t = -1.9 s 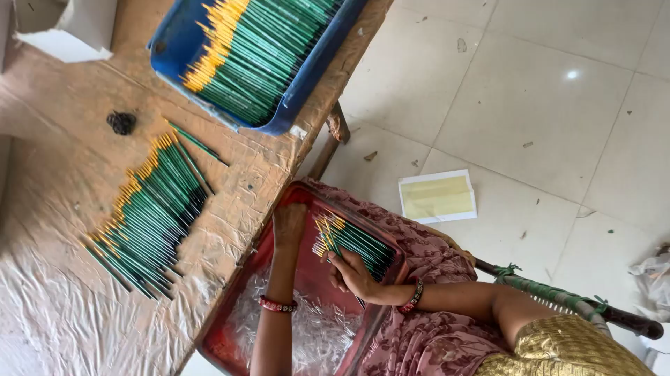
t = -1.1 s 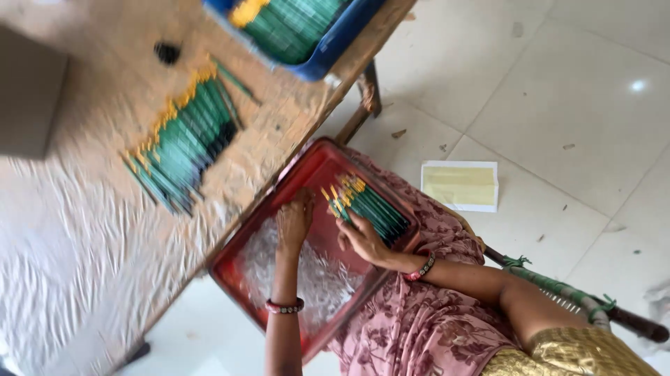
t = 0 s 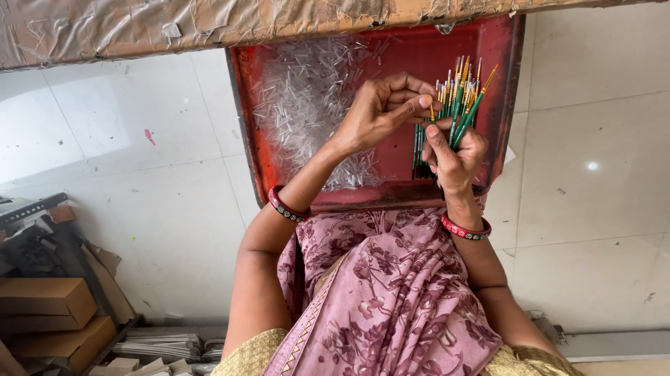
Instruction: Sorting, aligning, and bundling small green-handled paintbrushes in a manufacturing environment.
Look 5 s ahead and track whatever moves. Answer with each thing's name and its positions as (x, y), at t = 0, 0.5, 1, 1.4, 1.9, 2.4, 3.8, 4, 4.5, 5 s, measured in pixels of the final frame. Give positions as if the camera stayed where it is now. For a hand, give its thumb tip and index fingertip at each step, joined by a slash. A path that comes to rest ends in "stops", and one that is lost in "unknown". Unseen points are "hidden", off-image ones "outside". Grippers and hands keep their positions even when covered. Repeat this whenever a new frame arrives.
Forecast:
small bunch of green paintbrushes: (465, 120) (467, 110) (461, 131) (423, 128) (429, 116) (422, 117) (399, 125) (382, 115) (383, 122) (461, 86)
green paintbrush with gold tip: (437, 136) (409, 130) hidden hidden hidden hidden hidden hidden hidden hidden
left hand: (422, 97)/(430, 90) (410, 97)/(409, 88) (415, 74)/(429, 64) (414, 77)/(410, 69) (395, 101)/(393, 93) (303, 94)/(299, 72) (332, 90)/(334, 75) (364, 112)/(367, 84) (359, 120)/(367, 97) (425, 62)/(431, 52)
right hand: (429, 126)/(425, 131) (457, 111)/(436, 107) (433, 136)/(421, 134) (421, 125)/(413, 128) (422, 120)/(426, 116) (417, 123)/(415, 113) (388, 132)/(389, 111) (370, 139)/(376, 98) (378, 138)/(378, 113) (462, 89)/(442, 87)

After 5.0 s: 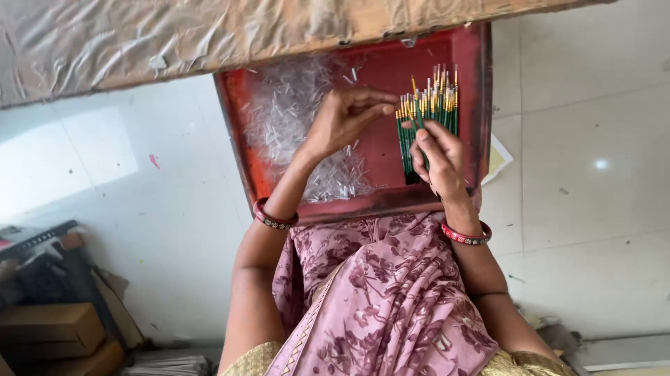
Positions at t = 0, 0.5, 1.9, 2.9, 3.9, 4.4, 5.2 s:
small bunch of green paintbrushes: (421, 127) (418, 137) (405, 138) hidden hidden hidden hidden
left hand: (385, 110)/(390, 100) (366, 111)/(384, 101) (375, 102)/(386, 96) (393, 160)/(378, 164) (397, 147)/(384, 148) stops
right hand: (421, 131)/(405, 129) (398, 150)/(402, 153) (401, 143)/(393, 136) (432, 108)/(416, 95) outside outside outside

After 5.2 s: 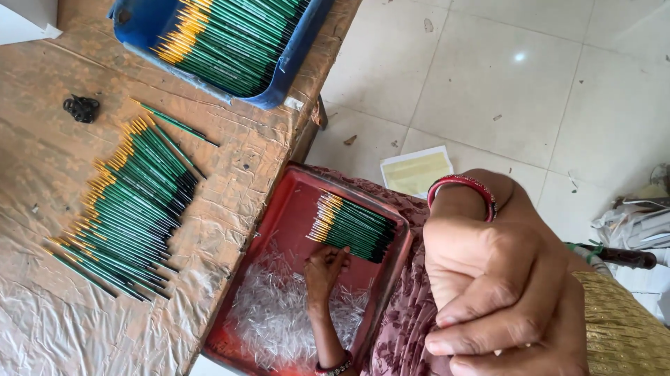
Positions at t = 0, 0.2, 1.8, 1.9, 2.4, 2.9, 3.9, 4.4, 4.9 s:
large bundle of green paintbrushes: hidden hidden (259, 16) (244, 0) outside (103, 53) (167, 170) (154, 190) (289, 283)
left hand: (347, 248)/(345, 255) (347, 249)/(346, 256) (344, 251)/(341, 259) (343, 252)/(340, 260) (343, 253)/(342, 260) (342, 251)/(340, 260) (338, 244)/(336, 251) (333, 247)/(335, 252) (291, 324)/(261, 266)
right hand: (452, 350)/(481, 359) (452, 356)/(474, 364) (254, 21)/(262, 2) (251, 21)/(266, 1) (249, 4)/outside (138, 95)/(111, 65) (166, 198)/(148, 162) (170, 213)/(151, 177) (316, 301)/(315, 294)

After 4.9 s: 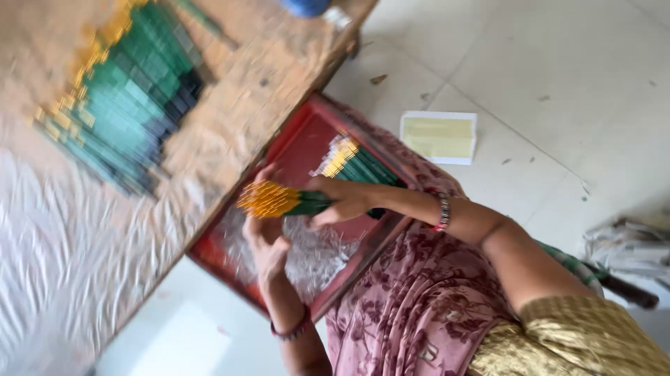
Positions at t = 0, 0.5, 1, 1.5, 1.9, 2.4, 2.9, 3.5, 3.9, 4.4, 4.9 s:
large bundle of green paintbrushes: (291, 202) (333, 196) (338, 190) (335, 189) (333, 191) (338, 193) (343, 176) (349, 166) (346, 163) (346, 166) (342, 174)
green paintbrush with gold tip: hidden hidden hidden hidden hidden (280, 201) (187, 248) (284, 211) (285, 210) (288, 209) (270, 218)
left hand: (289, 243)/(268, 174) (330, 197)/(324, 196) (317, 200)/(306, 177) (308, 193)/(306, 182) (304, 197)/(302, 190) (271, 202)/(268, 199) (158, 253)/(161, 237) (312, 196)/(300, 186) (307, 188)/(301, 205) (305, 188)/(303, 202) (292, 199)/(283, 187)
right hand: (313, 228)/(314, 221) (344, 230)/(334, 216) (340, 219)/(333, 196) (337, 218)/(331, 196) (335, 220)/(330, 199) (337, 227)/(329, 210) (344, 214)/(335, 198) (345, 203)/(339, 184) (347, 200)/(339, 183) (340, 201)/(336, 185) (339, 208)/(336, 192)

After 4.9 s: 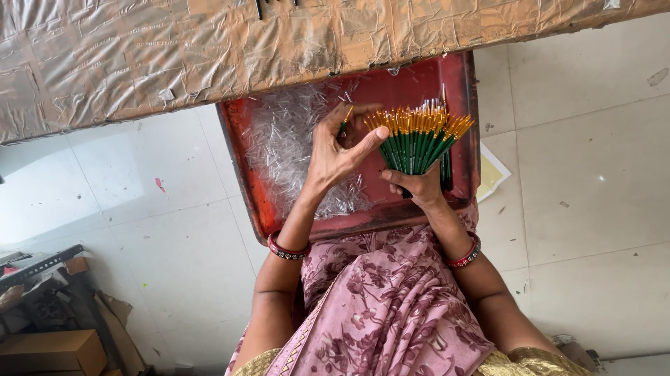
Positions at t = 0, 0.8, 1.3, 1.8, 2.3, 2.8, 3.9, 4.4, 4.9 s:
large bundle of green paintbrushes: (416, 146) (393, 158) (393, 159) (392, 161) (412, 138) (434, 139) (466, 152) (467, 148) (467, 138)
green paintbrush with gold tip: (342, 129) (343, 122) (346, 124) (293, 62) hidden hidden hidden hidden hidden
left hand: (385, 131)/(373, 113) (374, 140)/(370, 125) (376, 141)/(372, 128) outside/(304, 22) unknown
right hand: (386, 172)/(394, 156) (378, 188)/(379, 171) (374, 188)/(377, 152) (372, 190)/(374, 172) (384, 163)/(387, 162) (397, 159)/(406, 147) (424, 147)/(432, 145) (423, 147)/(431, 143) (423, 141)/(430, 137)

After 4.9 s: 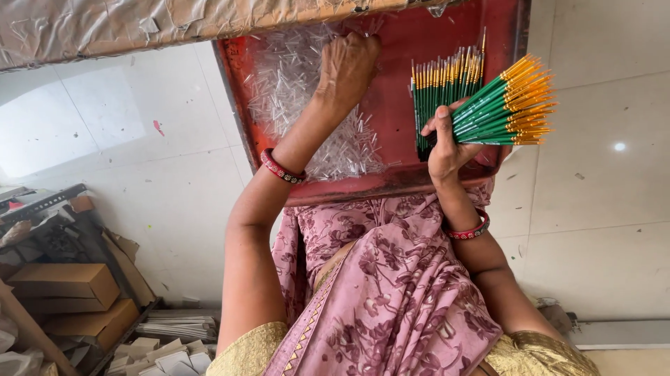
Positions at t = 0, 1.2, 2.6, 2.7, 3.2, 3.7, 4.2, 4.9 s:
large bundle of green paintbrushes: (494, 110) (537, 101) (478, 110) (479, 110) (486, 131) (466, 109) (483, 121) (473, 106)
green paintbrush with gold tip: hidden (502, 95) (399, 125) (399, 125) hidden hidden hidden hidden
green paintbrush with gold tip: hidden hidden (450, 94) (445, 96) (431, 117) (400, 112) hidden hidden
green paintbrush with gold tip: hidden hidden hidden hidden hidden hidden (427, 111) (401, 116)
left hand: (370, 61)/(364, 54) (364, 59)/(362, 58) (402, 75)/(401, 60) (406, 78)/(406, 69) (401, 56)/(421, 46) (401, 73)/(402, 51) (400, 64)/(420, 50) (398, 74)/(394, 59)
right hand: (443, 109)/(452, 106) (480, 113)/(482, 114) (437, 121)/(445, 118) (438, 123)/(445, 118) (432, 142)/(442, 131) (433, 123)/(454, 116) (428, 136)/(442, 128) (431, 123)/(444, 118)

